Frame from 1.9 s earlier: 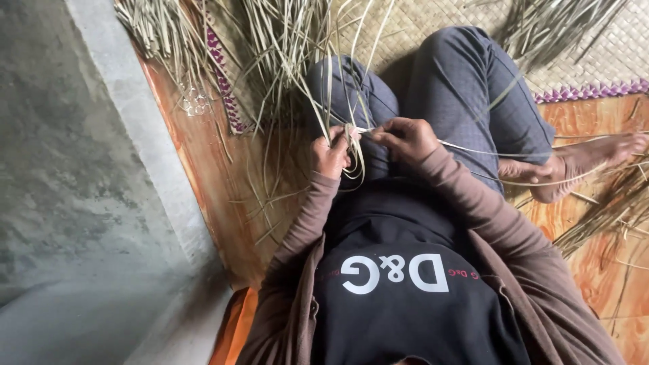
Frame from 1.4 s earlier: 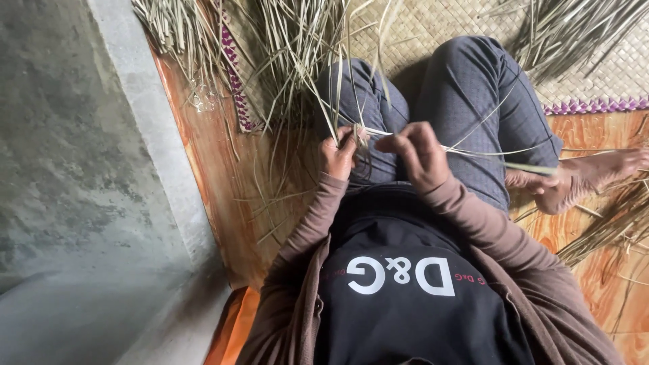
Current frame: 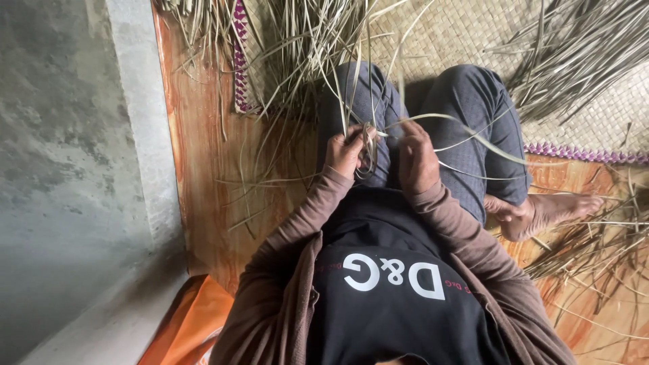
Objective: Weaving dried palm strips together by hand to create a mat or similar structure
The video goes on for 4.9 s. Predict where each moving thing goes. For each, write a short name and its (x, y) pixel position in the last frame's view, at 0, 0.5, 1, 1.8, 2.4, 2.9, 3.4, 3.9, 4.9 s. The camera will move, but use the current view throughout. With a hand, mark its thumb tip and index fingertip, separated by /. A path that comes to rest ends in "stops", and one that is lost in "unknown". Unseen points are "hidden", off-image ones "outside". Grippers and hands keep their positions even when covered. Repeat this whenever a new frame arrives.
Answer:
knotted bunch of dried palm strips: (369, 134) (371, 135) (372, 132) (371, 129) (375, 132) (372, 131) (367, 128) (369, 129) (383, 139)
left hand: (374, 130)/(372, 132) (373, 130)/(374, 131) (373, 127)/(374, 126) (370, 130)/(375, 128) (376, 131)/(374, 129) (374, 130)/(372, 130) (372, 125)/(370, 125) (373, 127)/(375, 127) (382, 142)/(384, 138)
right hand: (404, 140)/(402, 143) (425, 121)/(421, 120) (482, 138)/(482, 129) outside/(641, 130) (532, 140)/(518, 135) (404, 141)/(407, 139) (392, 146)/(395, 148) (414, 169)/(421, 178) (397, 132)/(395, 125)

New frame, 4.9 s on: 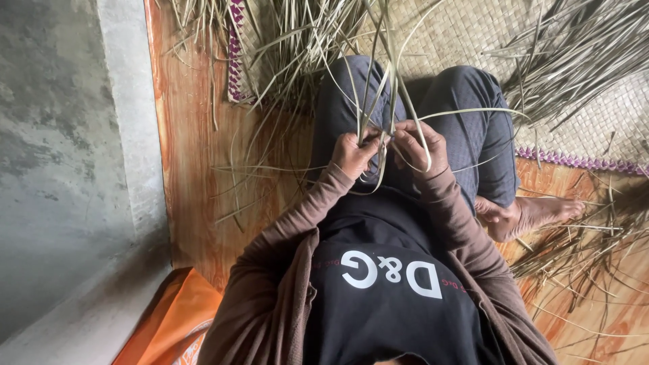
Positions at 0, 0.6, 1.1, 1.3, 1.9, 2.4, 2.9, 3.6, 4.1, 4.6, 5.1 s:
knotted bunch of dried palm strips: (383, 139) (384, 136) (383, 134) (377, 131) (347, 115) (341, 114) (372, 122) (380, 128) (378, 128) (382, 130) (387, 138)
left hand: (381, 141)/(383, 138) (382, 139)/(382, 138) (382, 137)/(380, 138) (378, 131)/(377, 132) (347, 112)/(347, 114) (344, 111)/(349, 115) (370, 123)/(370, 124) (382, 130)/(378, 132) (380, 127)/(378, 131) (385, 131)/(382, 132) (387, 137)/(387, 134)
right hand: (398, 132)/(396, 126) (400, 139)/(393, 128) (392, 141)/(389, 126) (399, 148)/(410, 131) (463, 180)/(464, 162) (529, 197)/(531, 199) (564, 162)/(564, 165) (389, 155)/(393, 134) (453, 149)/(474, 130) (407, 140)/(398, 135) (398, 147)/(400, 145)

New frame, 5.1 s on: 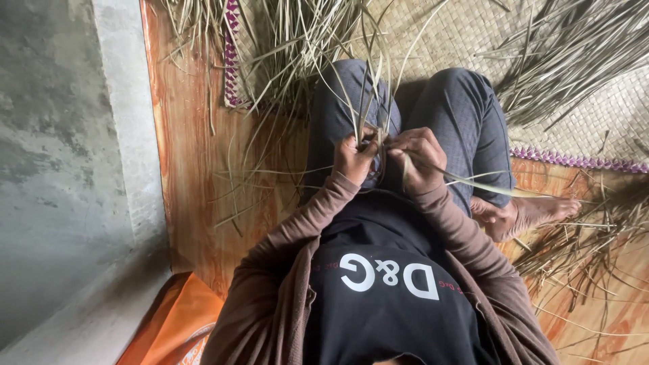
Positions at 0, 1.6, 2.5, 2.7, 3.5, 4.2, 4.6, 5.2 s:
knotted bunch of dried palm strips: (380, 138) (373, 130) (371, 126) (377, 129) (379, 136) (379, 135) (377, 131) (369, 130)
left hand: (380, 137)/(381, 134) (373, 134)/(372, 131) (369, 130)/(369, 131) (376, 131)/(375, 136) (377, 140)/(376, 138) (376, 135)/(376, 140) (373, 134)/(374, 137) (381, 132)/(377, 138)
right hand: (391, 147)/(393, 145) (504, 174)/(508, 177) (515, 212)/(515, 212) (459, 179)/(456, 143) (399, 126)/(401, 96) (408, 126)/(398, 121) (398, 172)/(392, 132) (373, 146)/(371, 136)

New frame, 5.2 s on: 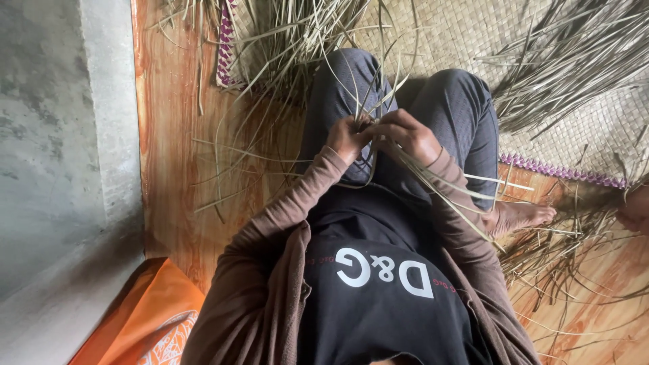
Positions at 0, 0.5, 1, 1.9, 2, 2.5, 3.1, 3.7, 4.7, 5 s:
knotted bunch of dried palm strips: (367, 124) (363, 119) (362, 121) (385, 114) (384, 120) (383, 120) (381, 140) (392, 147) (389, 161) (381, 161)
left hand: (376, 127)/(371, 132) (372, 123)/(370, 124) (337, 98)/(344, 106) (388, 83)/(404, 67) (394, 109)/(401, 69) (379, 138)/(368, 117) (378, 142)/(382, 138) (404, 173)/(405, 104) (390, 166)/(389, 165) (368, 161)/(376, 154)
right hand: (374, 140)/(373, 130) (371, 143)/(372, 114) (363, 141)/(365, 117) (375, 121)/(367, 120) (381, 117)/(370, 118) (396, 112)/(396, 111) (444, 106)/(419, 113) (432, 125)/(408, 140) (448, 135)/(416, 151) (586, 171)/(580, 165)

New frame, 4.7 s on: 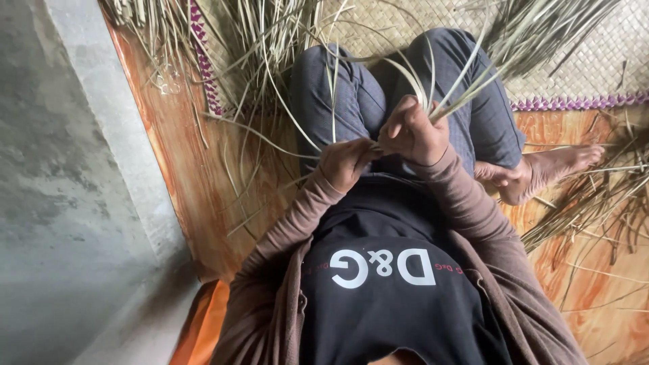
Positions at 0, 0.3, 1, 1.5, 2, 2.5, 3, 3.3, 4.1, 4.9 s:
knotted bunch of dried palm strips: (373, 149) (364, 151) (374, 155) (369, 149) (377, 145) (352, 123) (340, 127) stops
left hand: (378, 153)/(379, 152) (362, 153)/(367, 143) (376, 153)/(386, 147) (364, 150)/(364, 160) (262, 107)/(261, 111) (312, 119)/(310, 118) (340, 134)/(336, 133) (336, 132)/(333, 132) (332, 137)/(327, 137) (333, 134)/(333, 129)
right hand: (417, 108)/(394, 133) (582, 102)/(577, 96) unknown

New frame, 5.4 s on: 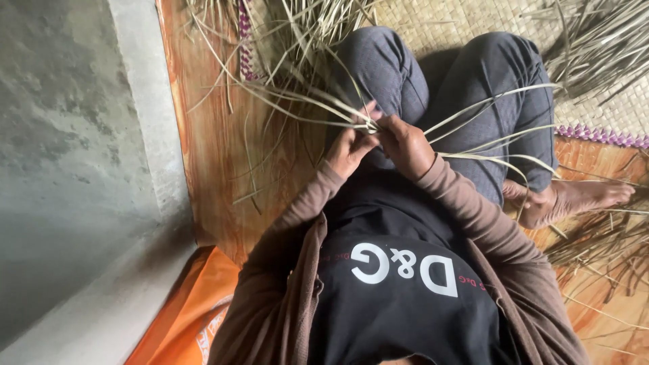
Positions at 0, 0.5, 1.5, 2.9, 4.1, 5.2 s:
knotted bunch of dried palm strips: (370, 126) (370, 131) (382, 120) (452, 152) stops
left hand: (379, 139)/(373, 104) (391, 143)/(388, 117) (252, 42)/(259, 37) (445, 156)/(444, 151) (433, 153)/(432, 147) (436, 156)/(435, 152)
right hand: (374, 137)/(376, 126) (381, 131)/(380, 148) (469, 162)/(469, 164) (447, 164)/(464, 154) (467, 144)/(475, 146) (458, 175)/(468, 182)

